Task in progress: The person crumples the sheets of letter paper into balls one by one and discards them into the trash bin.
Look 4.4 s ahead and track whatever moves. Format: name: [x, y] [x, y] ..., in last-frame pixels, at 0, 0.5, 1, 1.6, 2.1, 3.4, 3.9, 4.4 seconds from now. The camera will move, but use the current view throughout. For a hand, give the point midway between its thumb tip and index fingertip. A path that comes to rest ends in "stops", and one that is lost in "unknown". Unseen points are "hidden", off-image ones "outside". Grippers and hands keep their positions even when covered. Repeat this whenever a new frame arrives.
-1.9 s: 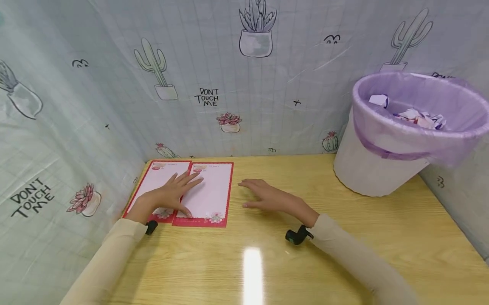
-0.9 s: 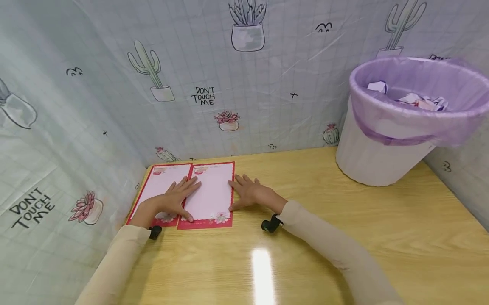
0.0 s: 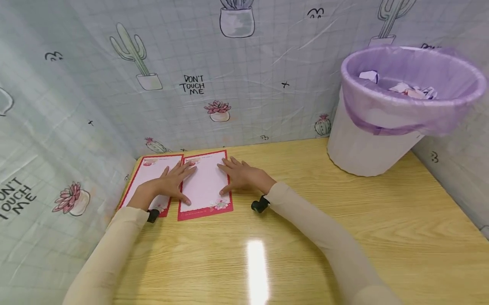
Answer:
red-bordered pink letter paper: [205, 184] [207, 184] [206, 183] [210, 171] [207, 161] [208, 167] [213, 161] [238, 154]
left hand: [192, 185] [195, 184] [196, 182] [198, 169] [197, 159] [197, 155] [208, 160] [220, 162]

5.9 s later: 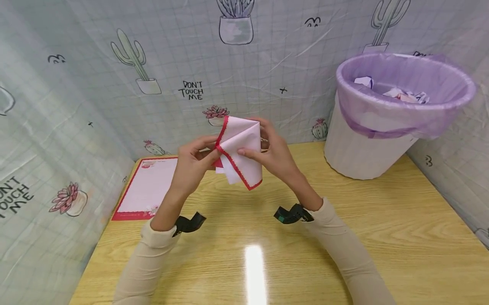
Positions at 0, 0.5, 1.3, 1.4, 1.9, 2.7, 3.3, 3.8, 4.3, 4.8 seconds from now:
red-bordered pink letter paper: [239, 152] [238, 159] [230, 152] [234, 152] [240, 144] [242, 139] [239, 169] [229, 142] [241, 142] [241, 148]
left hand: [222, 145] [226, 152] [216, 138] [220, 140] [229, 149] [227, 155] [236, 168] [228, 147] [233, 147] [234, 136]
right hand: [242, 135] [238, 141] [237, 148] [234, 145] [239, 138] [246, 139] [237, 163] [241, 144] [244, 145] [247, 156]

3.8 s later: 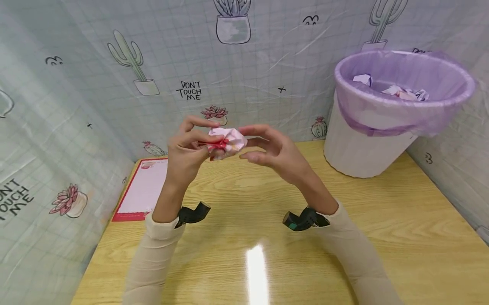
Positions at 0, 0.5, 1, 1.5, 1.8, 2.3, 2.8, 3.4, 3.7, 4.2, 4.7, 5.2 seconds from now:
red-bordered pink letter paper: [227, 142] [239, 142] [239, 148] [242, 148] [244, 139] [251, 142] [251, 141] [249, 165] [250, 171] [250, 159] [258, 142] [259, 145]
left hand: [225, 147] [230, 147] [231, 137] [237, 142] [236, 138] [240, 151] [243, 150] [238, 159] [237, 166] [242, 154] [251, 145] [252, 153]
right hand: [238, 144] [242, 145] [245, 156] [247, 153] [249, 136] [255, 136] [253, 138] [257, 158] [257, 168] [254, 164] [257, 144] [262, 136]

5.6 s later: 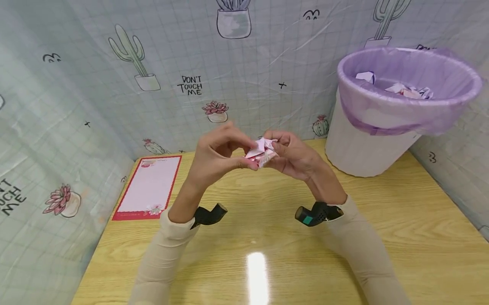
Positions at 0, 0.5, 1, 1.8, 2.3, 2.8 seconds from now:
red-bordered pink letter paper: [261, 152] [251, 127] [266, 141] [255, 133] [264, 135] hidden
left hand: [253, 156] [245, 132] [256, 147] [245, 128] [254, 130] unknown
right hand: [266, 145] [259, 127] [266, 144] [259, 133] [263, 141] unknown

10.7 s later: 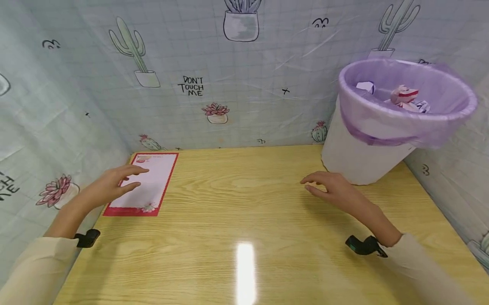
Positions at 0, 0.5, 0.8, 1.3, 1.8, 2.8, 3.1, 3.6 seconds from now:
red-bordered pink letter paper: [144, 183] [144, 183] [144, 183] [144, 183] [144, 183] [152, 189] stops
left hand: [141, 180] [128, 184] [126, 184] [118, 184] [126, 189] [140, 193] [132, 193] [133, 196]
right hand: [303, 187] [249, 187] [226, 183] [197, 177] [176, 178] [165, 182] unknown

